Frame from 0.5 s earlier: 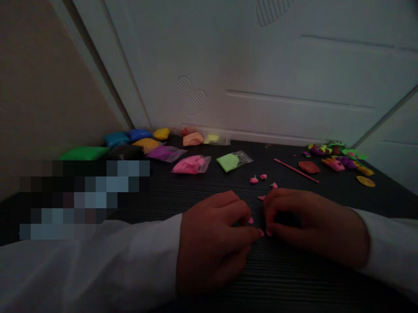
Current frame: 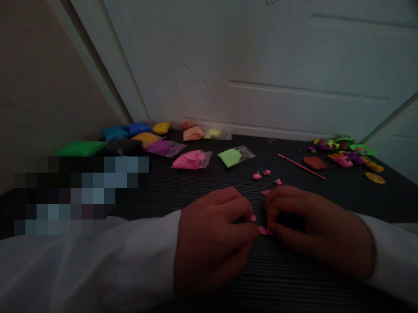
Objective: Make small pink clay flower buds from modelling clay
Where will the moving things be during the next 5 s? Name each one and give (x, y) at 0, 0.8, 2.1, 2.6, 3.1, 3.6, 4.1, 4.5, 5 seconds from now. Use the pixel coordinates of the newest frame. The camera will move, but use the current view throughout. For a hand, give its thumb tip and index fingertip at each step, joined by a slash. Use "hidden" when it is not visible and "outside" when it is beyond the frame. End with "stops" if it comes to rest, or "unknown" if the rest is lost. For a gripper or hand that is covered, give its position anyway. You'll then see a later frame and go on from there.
left hand: (246, 242)/(255, 241) (244, 239)/(253, 238) (263, 245)/(260, 235) (262, 236)/(266, 238) (263, 238)/(267, 240) (262, 233)/(265, 233) (253, 232)/(264, 231) (254, 232)/(264, 233) (254, 237)/(263, 238)

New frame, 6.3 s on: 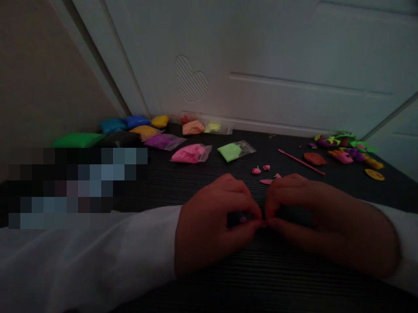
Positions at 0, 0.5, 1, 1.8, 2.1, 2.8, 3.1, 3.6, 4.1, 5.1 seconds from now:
small flat pink clay petal: (264, 223) (263, 218) (263, 217) (257, 232) (256, 233) (255, 232) (256, 233) (256, 229) (257, 226) (257, 225)
left hand: (256, 223)/(263, 226) (258, 219)/(263, 220) (259, 221)/(259, 222) (258, 220)/(259, 220) (253, 214)/(256, 216) stops
right hand: (273, 223)/(272, 226) (273, 217)/(270, 223) (272, 216)/(270, 222) (274, 218)/(270, 225) (271, 234)/(262, 238) (267, 233)/(259, 236) (266, 230)/(257, 232) (265, 232)/(258, 235) (269, 223)/(260, 224) (264, 230)/(259, 230)

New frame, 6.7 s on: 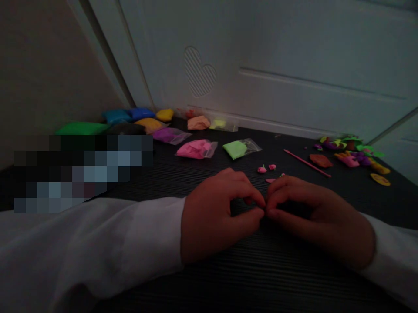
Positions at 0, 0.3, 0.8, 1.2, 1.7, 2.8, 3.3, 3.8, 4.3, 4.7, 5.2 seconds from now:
small flat pink clay petal: (267, 213) (271, 209) (270, 209) (270, 210) (270, 210) (267, 238) (267, 237) (268, 237) (270, 221) (274, 215) (270, 210)
small flat pink clay petal: (268, 214) (273, 211) (270, 212) (269, 212) (269, 213) (266, 243) (266, 242) (268, 239) (267, 221) (270, 216) (267, 209)
left hand: (261, 214)/(267, 211) (270, 230)/(270, 215) (271, 220)/(269, 220) (270, 222)/(267, 221) (267, 221)/(268, 217) (252, 206)/(262, 209) (260, 220)/(267, 217) (264, 224)/(267, 219) (265, 228)/(268, 227) (268, 220)/(264, 217) (266, 219)/(268, 213)
right hand: (270, 215)/(267, 216) (273, 206)/(274, 211) (277, 208)/(276, 212) (271, 213)/(272, 216) (274, 210)/(274, 213) (278, 239)/(263, 238) (274, 241)/(263, 231) (279, 238)/(274, 239) (274, 226)/(270, 221) (275, 217)/(273, 220) (273, 216)/(270, 216)

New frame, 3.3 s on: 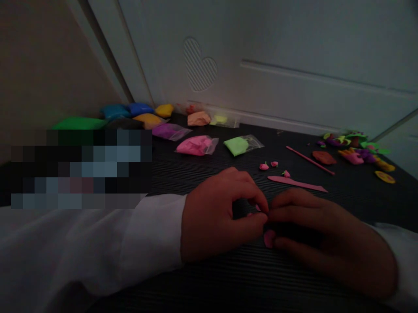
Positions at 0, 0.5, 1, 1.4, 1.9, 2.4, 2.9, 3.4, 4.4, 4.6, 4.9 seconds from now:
small flat pink clay petal: (269, 236) (271, 235) (273, 220) (277, 213) (273, 208) (273, 209) (276, 206) (276, 202) (269, 224) stops
small flat pink clay petal: (268, 241) (270, 238) (270, 220) (273, 214) (270, 207) (271, 208) (270, 207) (264, 201) (263, 199) (266, 206) (271, 219)
left hand: (262, 218)/(269, 215) (266, 222)/(270, 217) (268, 226)/(271, 226) (271, 218)/(267, 215) (269, 217)/(271, 212) (266, 213)/(272, 214) (264, 210)/(267, 211) (265, 204)/(259, 203) (265, 202)/(258, 202) (264, 208)/(262, 208) (267, 220)/(271, 221)
right hand: (277, 240)/(265, 229) (282, 236)/(276, 238) (277, 225)/(273, 220) (278, 215)/(275, 218) (276, 215)/(273, 214) (279, 217)/(275, 217) (278, 212)/(274, 212) (282, 208)/(277, 208) (291, 240)/(273, 240) (293, 227)/(283, 213) (284, 227)/(275, 212)

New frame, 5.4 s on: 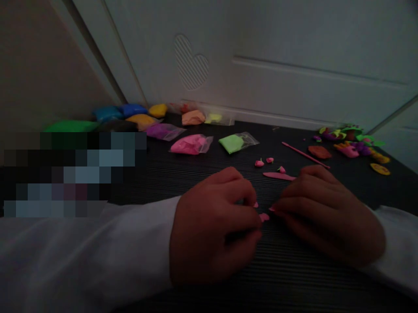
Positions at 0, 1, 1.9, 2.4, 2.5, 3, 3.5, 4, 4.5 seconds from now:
small flat pink clay petal: (272, 210) (272, 217) (272, 212) (288, 257) (288, 258) (284, 243) (280, 229) (278, 224) (274, 223)
left hand: (257, 230)/(258, 233) (258, 235)/(253, 237) (255, 234)/(257, 230) (285, 260)/(278, 250) (286, 265)/(281, 258) (284, 247)/(279, 241) (276, 233)/(277, 236) (273, 228)/(274, 228) (267, 226)/(271, 225)
right hand: (283, 215)/(274, 214) (283, 222)/(270, 218) (284, 217)/(276, 214) (326, 251)/(288, 263) (325, 253)/(289, 267) (300, 245)/(294, 237) (288, 232)/(282, 230) (286, 227)/(281, 228) (284, 228)/(278, 229)

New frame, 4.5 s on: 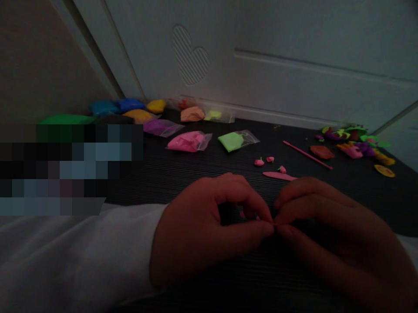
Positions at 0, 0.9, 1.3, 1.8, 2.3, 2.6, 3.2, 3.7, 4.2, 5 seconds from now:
small flat pink clay petal: (274, 225) (270, 213) (271, 213) (271, 213) (272, 213) (273, 214) (271, 213) (273, 212) (271, 213) (266, 215)
left hand: (266, 229)/(271, 228) (256, 240)/(261, 232) (255, 238)/(258, 233) (256, 238)/(259, 233) (254, 238)/(258, 233) (255, 238)/(260, 232) (256, 237)/(260, 232) (255, 236)/(261, 231) (256, 236)/(258, 232) (249, 222)/(255, 224)
right hand: (284, 231)/(278, 232) (280, 212)/(279, 217) (279, 212)/(279, 218) (280, 212)/(279, 216) (280, 213)/(277, 216) (281, 213)/(278, 217) (280, 214)/(278, 219) (281, 211)/(280, 215) (281, 215)/(278, 218) (283, 218)/(272, 217)

